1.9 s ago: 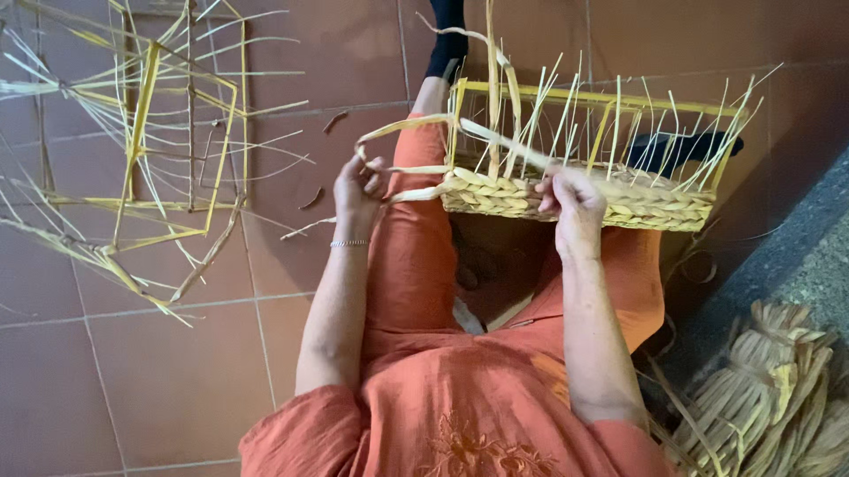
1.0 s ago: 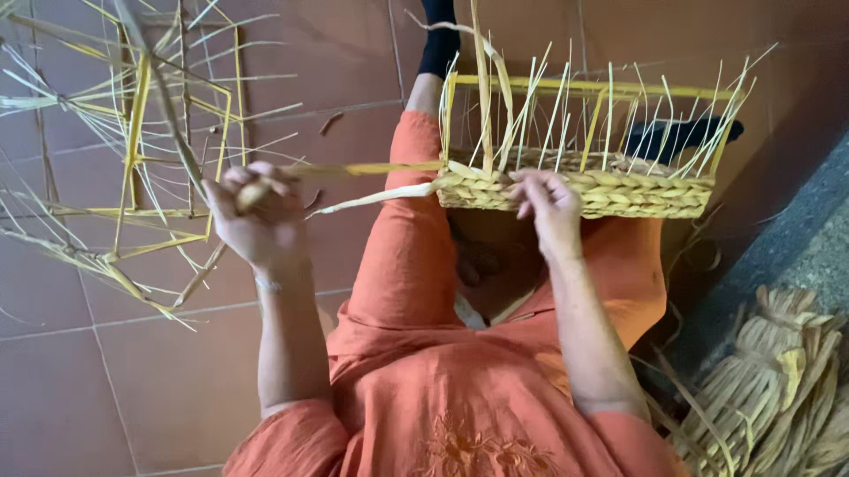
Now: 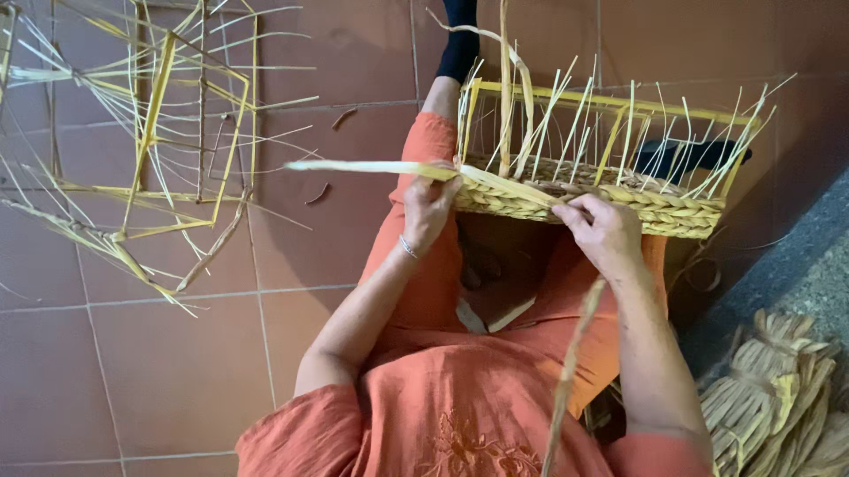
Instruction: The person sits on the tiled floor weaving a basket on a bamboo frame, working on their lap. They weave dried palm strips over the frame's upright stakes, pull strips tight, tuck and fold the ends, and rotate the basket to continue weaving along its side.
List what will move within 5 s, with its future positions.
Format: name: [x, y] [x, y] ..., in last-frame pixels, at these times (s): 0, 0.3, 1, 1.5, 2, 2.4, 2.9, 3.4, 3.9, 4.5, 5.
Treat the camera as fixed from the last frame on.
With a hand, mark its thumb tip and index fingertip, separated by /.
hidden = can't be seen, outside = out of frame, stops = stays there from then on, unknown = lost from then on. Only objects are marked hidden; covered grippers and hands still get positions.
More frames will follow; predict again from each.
woven basket on yellow frame: [597, 168] [602, 168] [595, 168] [600, 163] [599, 159] [592, 156] [598, 164] [596, 188] stops
long dried palm strip: [593, 278] [585, 281] [553, 275] [545, 319] [540, 312] [529, 301] [529, 306] [538, 290] [548, 293] [547, 296] [645, 262]
left hand: [466, 167]/[460, 152] [460, 153]/[459, 148] [464, 146]/[448, 124] [469, 142]/[479, 126] [487, 124]/[492, 122] [472, 122]/[475, 112] [469, 126]/[468, 105] [481, 152]/[478, 125] [502, 170]/[495, 166] [483, 189]/[504, 170] [500, 198]/[486, 180]
right hand: [553, 208]/[565, 208] [555, 211]/[562, 213] [529, 229]/[542, 233] [476, 152]/[475, 139] [458, 109]/[473, 83] [469, 112]/[464, 111] [486, 150]/[471, 165] [566, 205]/[557, 204] [631, 229]/[610, 221] [525, 238]/[534, 235] [533, 171]/[542, 173]

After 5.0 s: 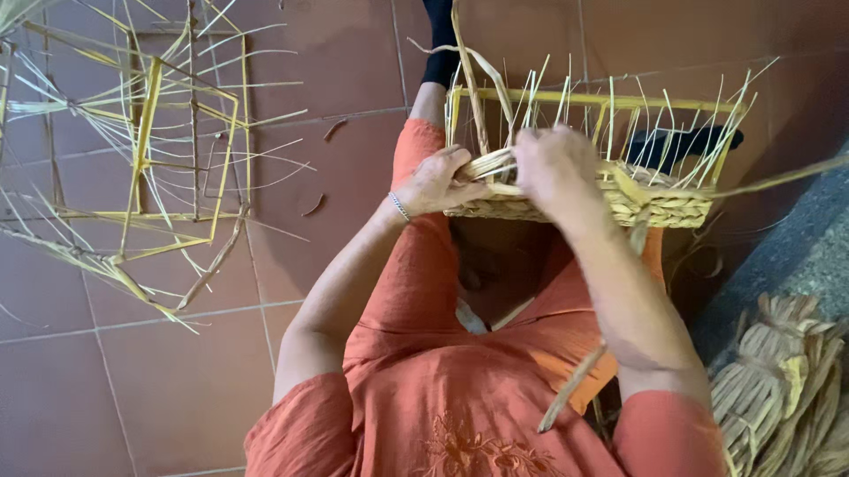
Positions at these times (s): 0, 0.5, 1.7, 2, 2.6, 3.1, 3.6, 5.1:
long dried palm strip: [637, 238] [611, 239] [582, 243] [641, 261] [639, 252] [624, 267] [624, 251] [579, 236]
left hand: [484, 183]/[469, 167] [467, 182]/[472, 176] [504, 155]/[483, 160] [504, 159]/[496, 153] [497, 203]/[492, 181] [494, 167]/[502, 156] [491, 173]/[495, 170] [494, 171]/[484, 169]
right hand: [517, 153]/[526, 155] [484, 169]/[502, 161] [582, 215]/[598, 201] [533, 220]/[538, 212] [533, 149]/[541, 154] [558, 180]/[566, 180] [509, 175]/[531, 176] [553, 202]/[557, 203]

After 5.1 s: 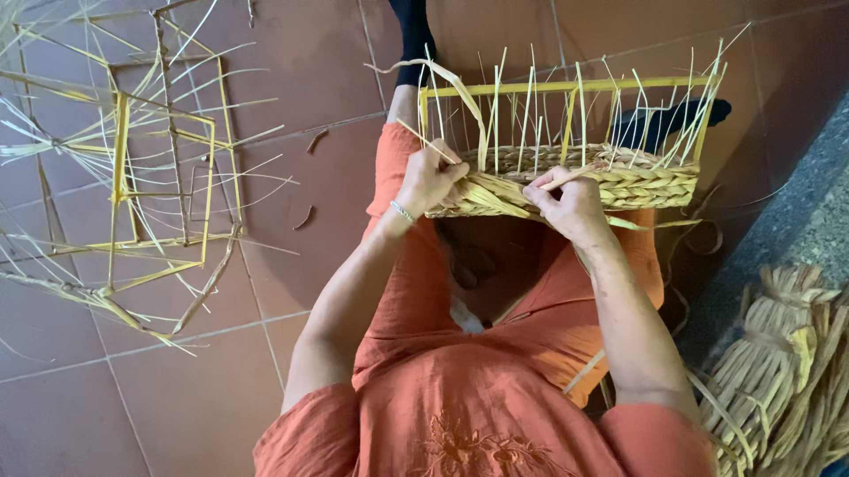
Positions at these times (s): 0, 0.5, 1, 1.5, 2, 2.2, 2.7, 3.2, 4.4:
long dried palm strip: [557, 223] [574, 241] [598, 239] [639, 217] [632, 137] [605, 144] [647, 223] [632, 225] [572, 216]
left hand: [465, 165]/[455, 164] [466, 161]/[453, 127] [483, 156]/[481, 159] [471, 181]/[489, 157] [491, 174]/[484, 165] [494, 178]/[481, 168] [490, 163]/[488, 156] [484, 178]/[483, 169] [482, 150]/[475, 136]
right hand: [528, 190]/[532, 191] [634, 166]/[661, 166] [513, 213]/[520, 204] [517, 154]/[525, 160] [505, 134]/[492, 128] [497, 145]/[499, 151] [561, 163]/[589, 178] [515, 167]/[518, 169] [512, 188]/[531, 200]

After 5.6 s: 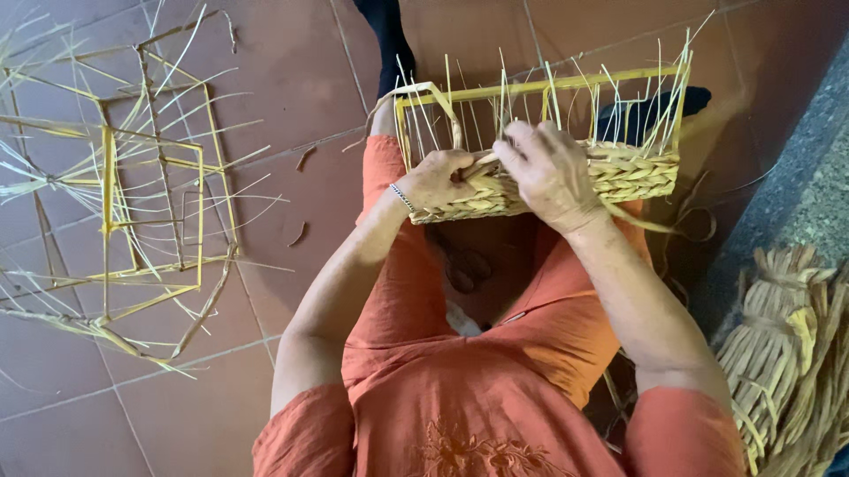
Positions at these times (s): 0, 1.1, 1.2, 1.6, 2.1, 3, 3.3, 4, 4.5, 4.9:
long dried palm strip: [610, 208] [604, 223] [609, 226] [607, 227] [583, 195] [656, 214] [677, 175] [576, 157] [662, 164] [651, 182]
left hand: [475, 188]/[475, 172] [481, 159]/[474, 147] [483, 156]/[475, 147] [482, 156]/[478, 137] [491, 160]/[482, 133] [493, 152]/[496, 148] [489, 176]/[505, 155] [516, 169]/[520, 149] [500, 173]/[499, 163] [500, 158]/[494, 152]
right hand: [513, 159]/[504, 147] [500, 182]/[518, 173] [503, 182]/[518, 176] [511, 192]/[531, 190] [568, 185]/[590, 176] [549, 189]/[561, 181] [562, 147]/[580, 148] [572, 141]/[573, 153] [534, 168]/[550, 163] [520, 175]/[543, 173]

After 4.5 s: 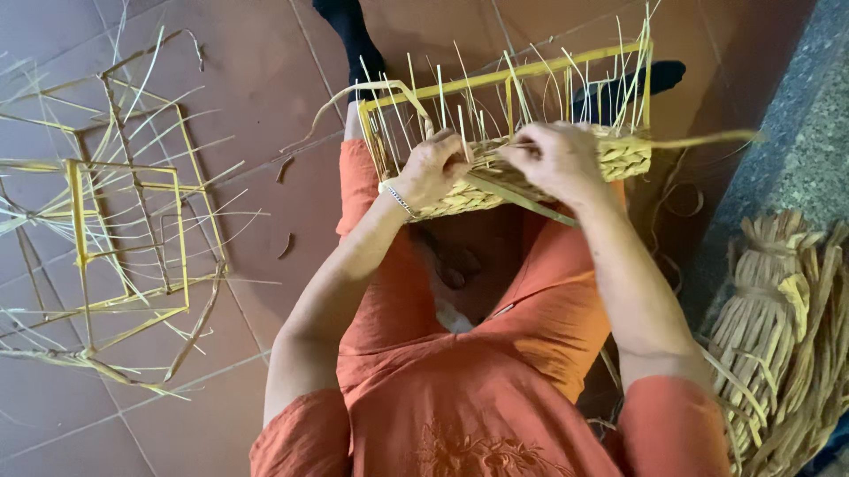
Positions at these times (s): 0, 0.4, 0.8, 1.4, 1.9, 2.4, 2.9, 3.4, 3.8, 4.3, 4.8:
long dried palm strip: [630, 142] [622, 161] [603, 185] [607, 178] [609, 183] [567, 200] [601, 215] [613, 211] [661, 211] [569, 43] [521, 37]
left hand: [470, 166]/[467, 157] [469, 151]/[463, 145] [464, 148]/[463, 138] [475, 164]/[489, 152] [505, 188]/[481, 168] [484, 161]/[483, 153] [490, 140]/[487, 138] [490, 145]/[484, 116] [494, 162]/[506, 159] [496, 147]/[493, 135] [502, 153]/[504, 153]
right hand: [503, 158]/[519, 151] [491, 166]/[514, 161] [507, 170]/[518, 163] [521, 199]/[527, 187] [514, 151]/[530, 158] [513, 156]/[525, 152] [506, 172]/[527, 170] [530, 186]/[552, 172] [564, 194]/[569, 192] [539, 118]/[538, 113] [512, 122]/[506, 120]

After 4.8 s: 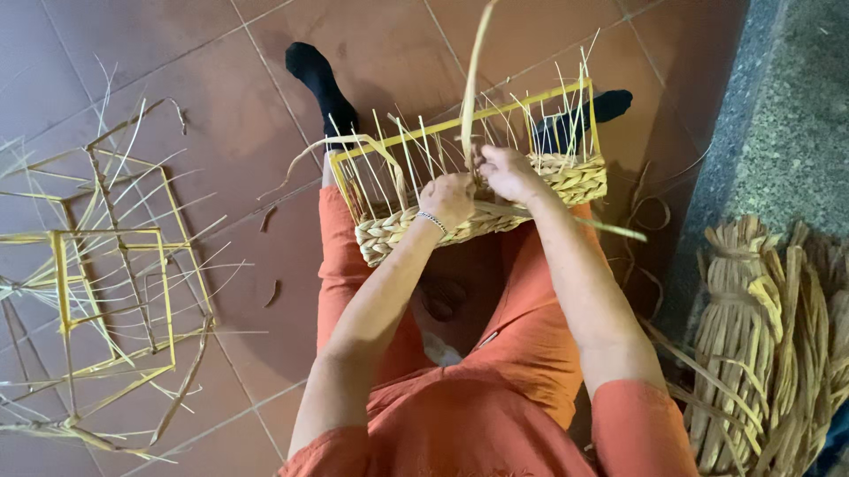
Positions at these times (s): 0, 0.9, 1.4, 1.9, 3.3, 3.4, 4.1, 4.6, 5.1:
woven basket on yellow frame: [472, 172] [476, 175] [477, 174] [478, 172] [474, 172] [474, 174] [467, 203] [464, 214] [460, 212]
long dried palm strip: [471, 86] [438, 109] [445, 138] [450, 139] [621, 201] [631, 201] [618, 250] [599, 264] [601, 267]
left hand: [467, 189]/[470, 188] [468, 186]/[472, 184] [387, 202]/[392, 192] [357, 192]/[358, 192] [356, 188]/[362, 201] [355, 192]/[360, 202] [336, 183]/[343, 184] [374, 212]/[376, 197] [470, 212]/[474, 214]
right hand: [472, 161]/[467, 160] [478, 165]/[468, 148] [519, 180]/[519, 170] [523, 171]/[519, 179] [613, 211]/[603, 211] [604, 203]/[606, 198] [587, 235]/[595, 233] [543, 274]/[554, 271] [492, 252]/[497, 239]

